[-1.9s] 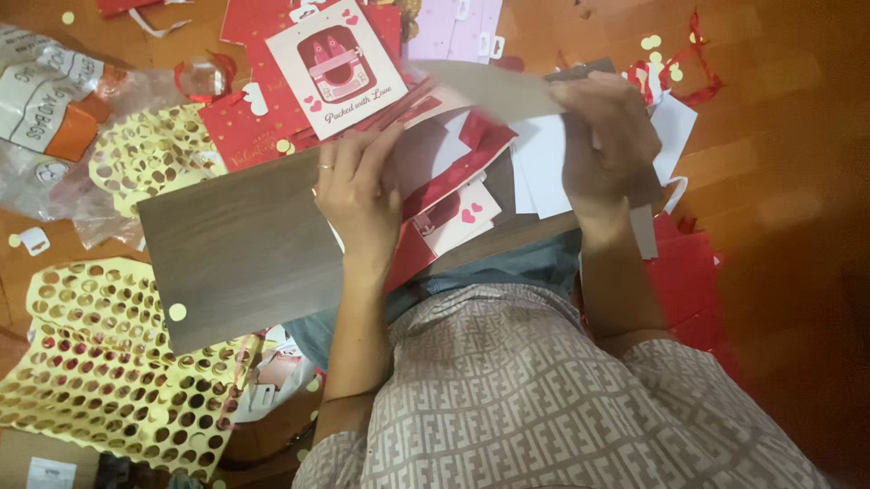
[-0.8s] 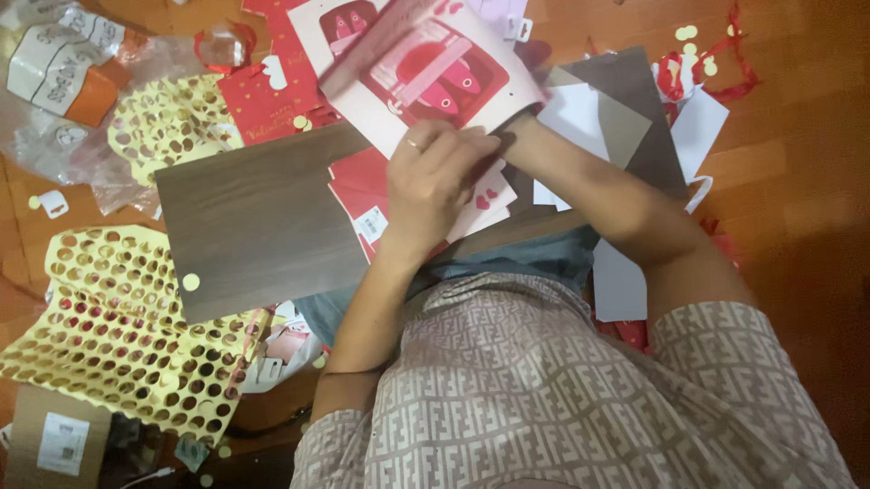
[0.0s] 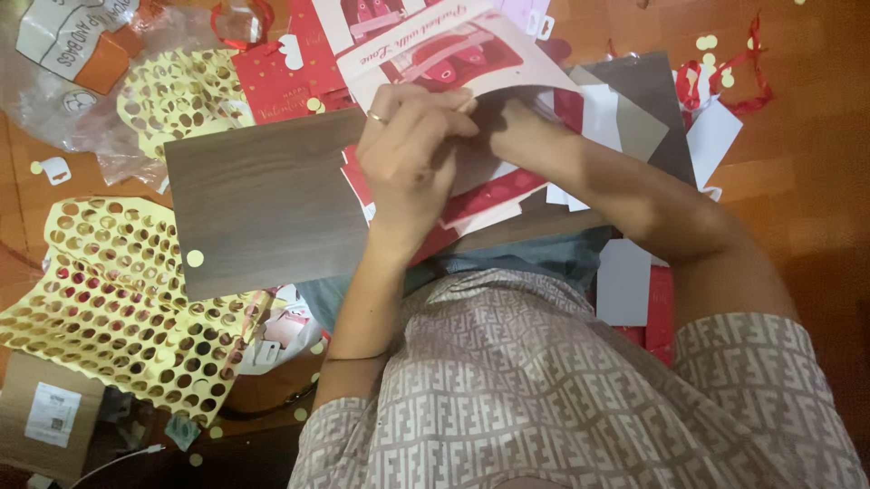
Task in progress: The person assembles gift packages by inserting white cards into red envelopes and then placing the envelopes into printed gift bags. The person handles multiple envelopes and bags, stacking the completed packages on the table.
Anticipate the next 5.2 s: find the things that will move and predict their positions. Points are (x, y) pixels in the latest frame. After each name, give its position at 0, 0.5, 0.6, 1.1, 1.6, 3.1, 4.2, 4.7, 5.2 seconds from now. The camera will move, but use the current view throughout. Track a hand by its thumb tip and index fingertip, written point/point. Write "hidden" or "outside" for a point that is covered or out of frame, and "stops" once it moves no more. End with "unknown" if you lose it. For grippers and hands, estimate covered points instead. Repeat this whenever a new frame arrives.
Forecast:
cream and red 'Packed with Love' gift bag: (455, 75) (461, 67) (445, 64) (455, 78) (472, 102) (419, 131) (397, 106) (363, 13) (340, 18)
left hand: (456, 130)/(463, 125) (464, 125)/(466, 126) (453, 122)/(458, 121) (467, 127)/(471, 124) (427, 124)/(439, 120) (378, 137)/(366, 114) (455, 147)/(426, 109) (469, 165)/(471, 139) (480, 169)/(473, 144)
right hand: (468, 119)/(455, 102) (424, 78)/(411, 61) (419, 86)/(407, 70) (428, 95)/(419, 85) (393, 164)/(384, 155) (473, 151)/(483, 109) (471, 138)/(480, 96) (473, 25)/outside (477, 123)/(481, 95)

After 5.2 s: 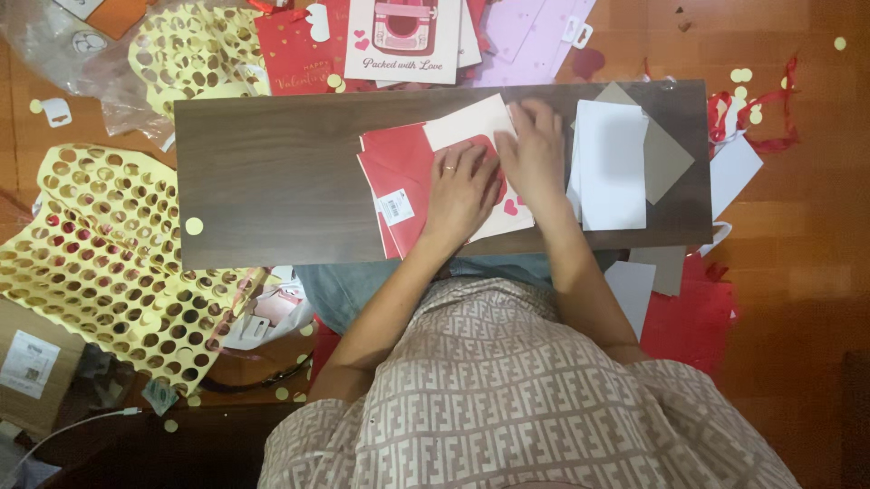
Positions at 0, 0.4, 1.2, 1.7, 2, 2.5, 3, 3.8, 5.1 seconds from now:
cream and red 'Packed with Love' gift bag: (442, 177) (443, 176) (414, 179) (487, 117) (475, 101) (458, 81) (520, 83) (549, 91) (520, 63)
white card with grey back: (612, 163) (612, 163) (612, 163) (612, 163) (612, 163) (612, 163) (612, 163) (602, 149) (518, 116)
left hand: (497, 182)/(493, 157) (495, 183)/(489, 160) (472, 172)/(463, 162) (501, 181)/(506, 162) (497, 188)/(507, 166) (468, 132)/(473, 115) (542, 166)/(553, 147) (562, 184)/(570, 174) (501, 79)/(505, 70)
right hand: (500, 136)/(508, 107) (495, 154)/(500, 131) (494, 167)/(484, 169) (478, 149)/(480, 130) (471, 124)/(474, 105) (473, 154)/(474, 143) (581, 160)/(584, 149) (593, 177)/(667, 154) (595, 143)/(587, 124)

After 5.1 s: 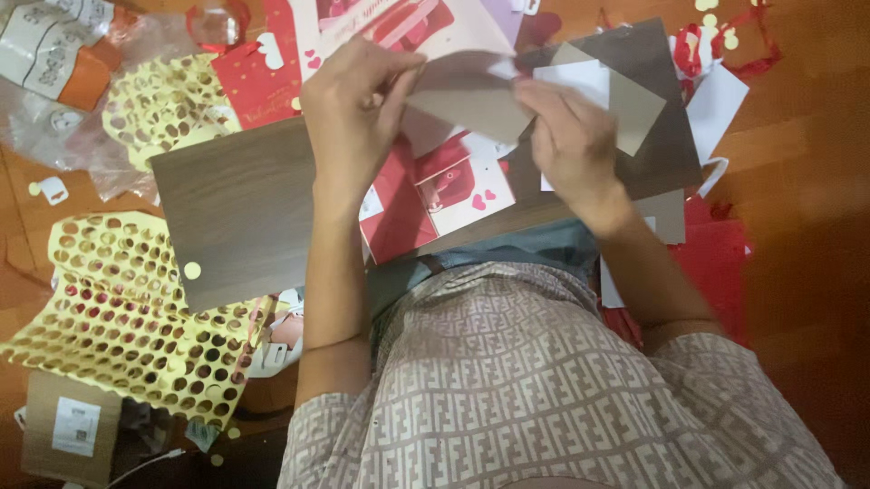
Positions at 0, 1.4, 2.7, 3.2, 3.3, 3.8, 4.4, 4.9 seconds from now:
cream and red 'Packed with Love' gift bag: (415, 48) (429, 79) (423, 90) (442, 103) (417, 111) (389, 129) (403, 105) (395, 85)
left hand: (416, 67)/(414, 57) (405, 80)/(409, 68) (409, 78)/(419, 66) (382, 84)/(389, 67) (357, 82)/(359, 68) (334, 72)/(333, 54) (297, 110)/(325, 83) (352, 111)/(344, 101)
right hand: (534, 107)/(519, 90) (387, 128)/(375, 101) (396, 136)/(385, 97) (377, 164)/(367, 146) (407, 194)/(392, 177) (455, 179)/(532, 53) (447, 106)/(464, 60) (441, 101)/(464, 57)

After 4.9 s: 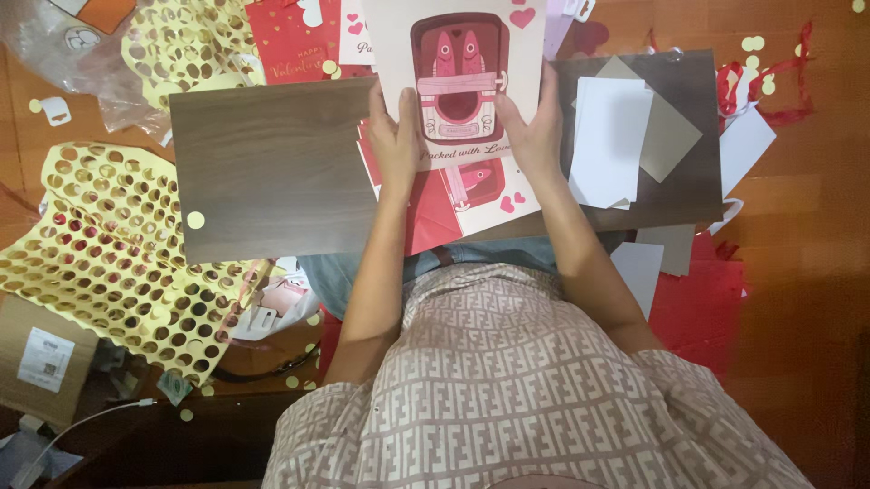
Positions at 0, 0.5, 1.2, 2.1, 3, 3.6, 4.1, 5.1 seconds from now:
cream and red 'Packed with Love' gift bag: (459, 75) (445, 68) (419, 79) (449, 16) outside stops
cream and red 'Packed with Love' gift bag: (455, 190) (455, 190) (455, 190) (455, 190) (455, 190) (440, 177) (444, 157) (429, 105)
left hand: (403, 93)/(394, 80) (395, 92)/(402, 83) (379, 99)/(392, 91) (472, 125)/(477, 116) (480, 126)/(481, 117) (514, 166)/(490, 157) (490, 132)/(483, 123) (505, 194)/(509, 165)
right hand: (498, 99)/(531, 57) (516, 114)/(536, 93) (492, 135)/(502, 106) outside (496, 139)/(520, 96) (506, 126)/(495, 125) (531, 115)/(516, 112) (408, 107)/(400, 62)

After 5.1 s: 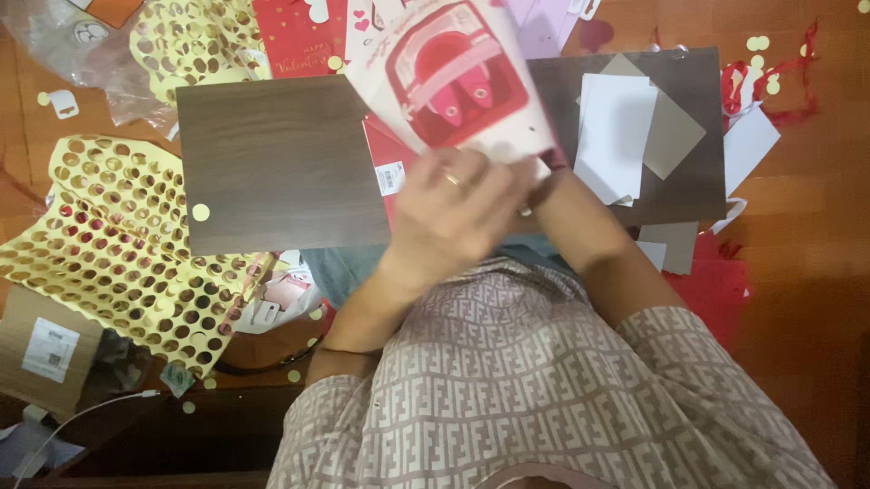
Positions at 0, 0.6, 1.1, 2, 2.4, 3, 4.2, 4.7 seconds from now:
cream and red 'Packed with Love' gift bag: (455, 82) (433, 61) (474, 41) (582, 24) (586, 0) (551, 25) (577, 13) outside
white card with grey back: (614, 137) (614, 137) (614, 137) (614, 137) (614, 137) (575, 104) (587, 125) (667, 29)
left hand: (515, 187)/(520, 158) (483, 107)/(475, 92) (500, 107)/(496, 99) (526, 122)/(524, 111) (535, 124)/(538, 111) (525, 129)/(528, 118) (532, 124)/(533, 114) (506, 80)/(510, 65)
right hand: (417, 104)/(410, 59) (460, 149)/(460, 121) (516, 131)/(517, 117) (547, 131)/(555, 112) (539, 131)/(554, 105) (523, 150)/(597, 102) (566, 130)/(601, 80) (661, 88)/(675, 81)

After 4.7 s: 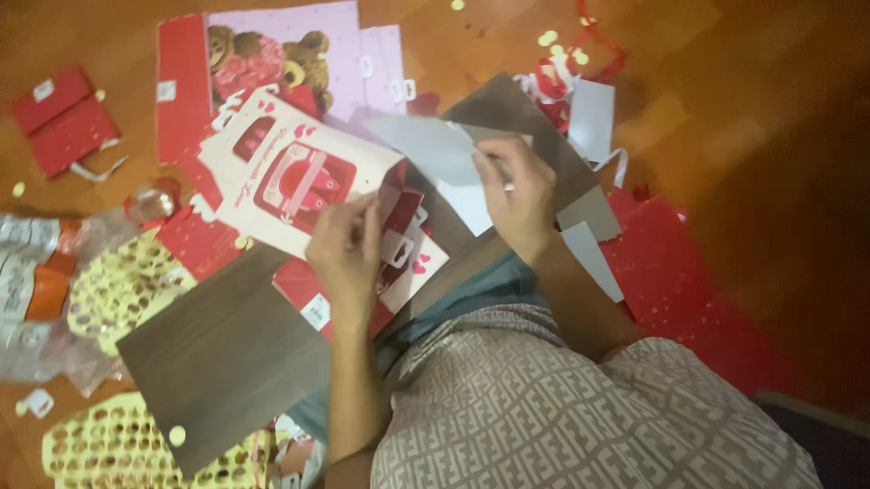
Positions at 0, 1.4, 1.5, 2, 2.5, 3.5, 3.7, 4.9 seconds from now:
cream and red 'Packed with Love' gift bag: (310, 183) (271, 229) (273, 243) (347, 274) (354, 276) (348, 263) (311, 305) (344, 223)
white card with grey back: (428, 147) (267, 310) (279, 318) hidden hidden hidden hidden hidden
left hand: (373, 206)/(369, 197) (273, 245)/(268, 232) (278, 240)/(275, 229) (313, 224)/(312, 206) (314, 221)/(312, 206) (305, 247)/(299, 230) (260, 248)/(255, 230) (265, 268)/(288, 236)
right hand: (476, 157)/(481, 149) (351, 230)/(325, 231) (354, 246)/(329, 238) (331, 255)/(327, 248) (302, 246)/(294, 227) (324, 309)/(316, 298) (368, 317)/(331, 289) (377, 227)/(371, 169)

